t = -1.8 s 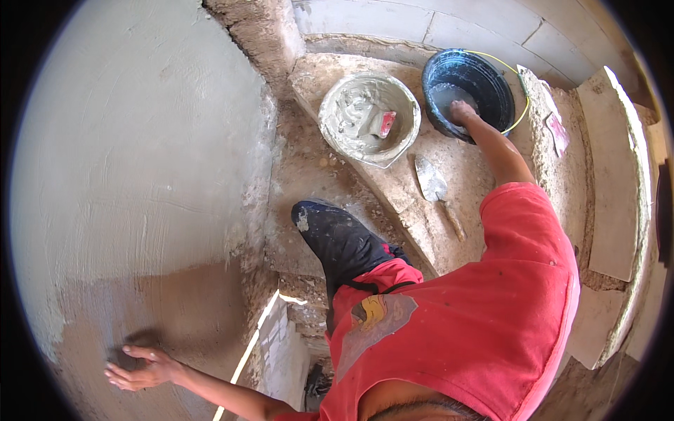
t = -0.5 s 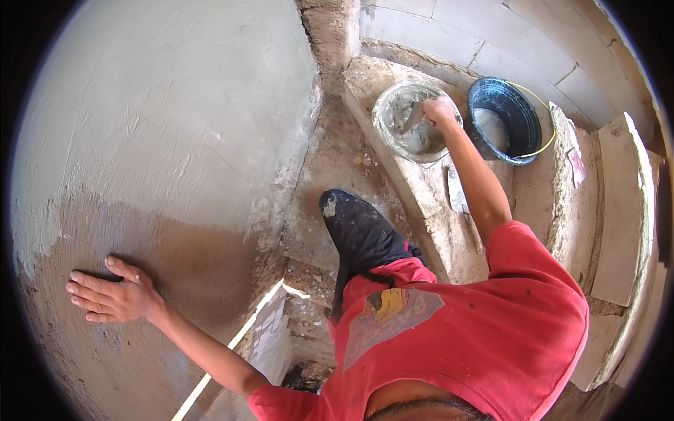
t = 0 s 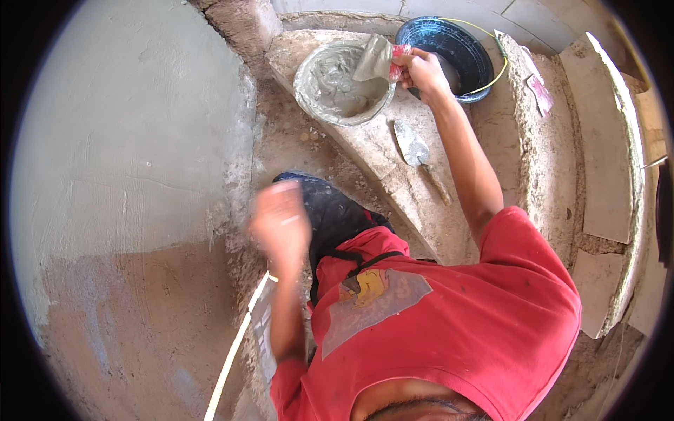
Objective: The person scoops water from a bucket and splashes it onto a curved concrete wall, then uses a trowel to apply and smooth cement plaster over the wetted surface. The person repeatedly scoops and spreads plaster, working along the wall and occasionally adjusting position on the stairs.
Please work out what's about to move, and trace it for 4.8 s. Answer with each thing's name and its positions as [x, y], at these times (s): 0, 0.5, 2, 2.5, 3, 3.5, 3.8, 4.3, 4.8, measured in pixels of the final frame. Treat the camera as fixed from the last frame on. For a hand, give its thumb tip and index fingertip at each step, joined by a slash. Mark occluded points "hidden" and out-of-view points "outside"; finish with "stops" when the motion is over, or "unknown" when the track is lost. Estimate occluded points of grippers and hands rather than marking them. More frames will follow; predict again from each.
red plastic scraper: [381, 60] [396, 85] [303, 93] [309, 100] [301, 104] [301, 113] [301, 111] [294, 109] [320, 96]
pink and white plastic scraper: [539, 95] [539, 95] hidden [335, 82] [345, 85] [351, 88] [349, 90] [339, 83] [357, 48]
left hand: [284, 202]/[285, 204] [446, 193]/[438, 196] [296, 97]/[300, 97] [316, 99]/[320, 100] [292, 108]/[296, 107] [287, 119]/[289, 115] [284, 117]/[290, 116] [273, 112]/[280, 112] [297, 96]/[306, 96]
right hand: [397, 58]/[395, 61] [417, 91]/[412, 87] [564, 86]/[570, 96] [353, 110]/[345, 94] [348, 63]/[352, 62] [348, 78]/[350, 79] [345, 83]/[343, 85] [344, 80]/[336, 78] [363, 54]/[358, 44]

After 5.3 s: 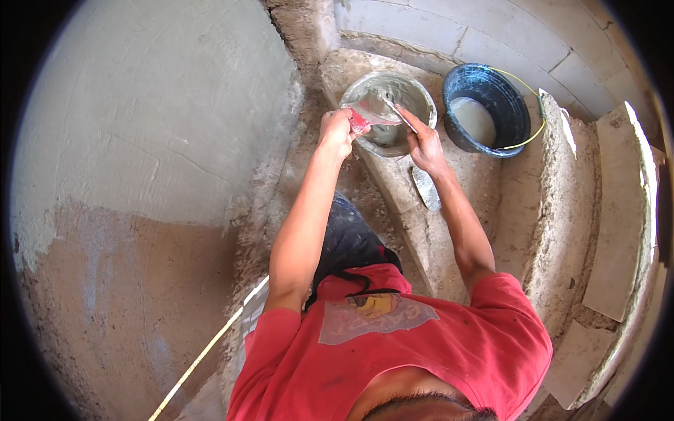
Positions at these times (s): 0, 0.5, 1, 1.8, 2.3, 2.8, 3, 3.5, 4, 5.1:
red plastic scraper: [366, 117] [368, 95] [336, 101] [243, 186] [231, 255] [237, 241] [232, 238] [233, 235] stops
pink and white plastic scraper: [398, 114] [413, 116] [424, 99] [315, 147] [239, 259] [255, 254] [249, 246] [237, 240] [164, 221] [219, 213]
left hand: [351, 109]/[358, 110] [350, 91]/[357, 90] [320, 102]/[326, 99] [246, 204]/[240, 199] [245, 267]/[234, 261] [244, 252]/[243, 248] [245, 246]/[242, 244] [252, 245]/[243, 243] [245, 237]/[238, 234] [246, 239]/[239, 236]
right hand: [411, 130]/[399, 108] [419, 128]/[413, 107] [427, 107]/[422, 103] [331, 156]/[322, 139] [254, 266]/[247, 256] [265, 258]/[262, 252] [258, 250]/[256, 243] [235, 242]/[234, 237] [153, 196]/[155, 201] [217, 200]/[215, 201]

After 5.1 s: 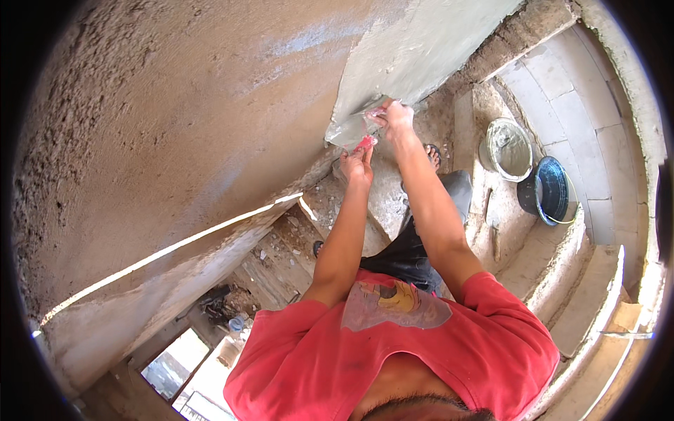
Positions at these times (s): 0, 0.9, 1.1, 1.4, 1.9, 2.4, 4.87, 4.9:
red plastic scraper: [353, 135] [355, 131] [341, 138] [338, 134] [353, 124] [354, 132] [343, 147] [341, 148]
pink and white plastic scraper: [376, 113] [386, 129] [351, 134] [335, 125] [345, 5] [467, 50] [413, 127] [409, 136]
left hand: [361, 148]/[351, 141] [363, 145]/[352, 135] [362, 145]/[352, 138] [363, 144]/[354, 136] [359, 129]/[357, 124] [359, 143]/[352, 131] [347, 163]/[336, 151] [343, 164]/[333, 151]
right hand: [386, 103]/[380, 102] [396, 119]/[391, 120] [360, 136]/[356, 135] [351, 109]/[348, 112] outside [496, 38]/[478, 33] [444, 124]/[433, 117] [439, 132]/[429, 126]

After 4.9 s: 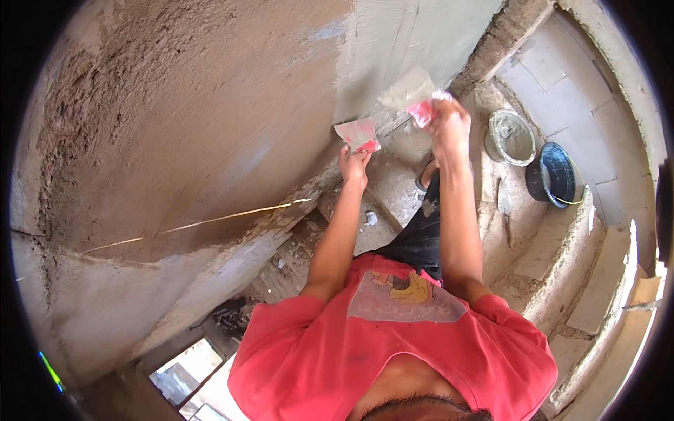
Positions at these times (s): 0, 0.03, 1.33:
red plastic scraper: [359, 136] [358, 136] [358, 85]
pink and white plastic scraper: [415, 97] [413, 106] [407, 128]
left hand: [363, 150]/[353, 140] [360, 150]/[350, 139] [331, 111]/[348, 91]
right hand: [440, 91]/[431, 88] [437, 100]/[429, 97] [426, 131]/[420, 127]

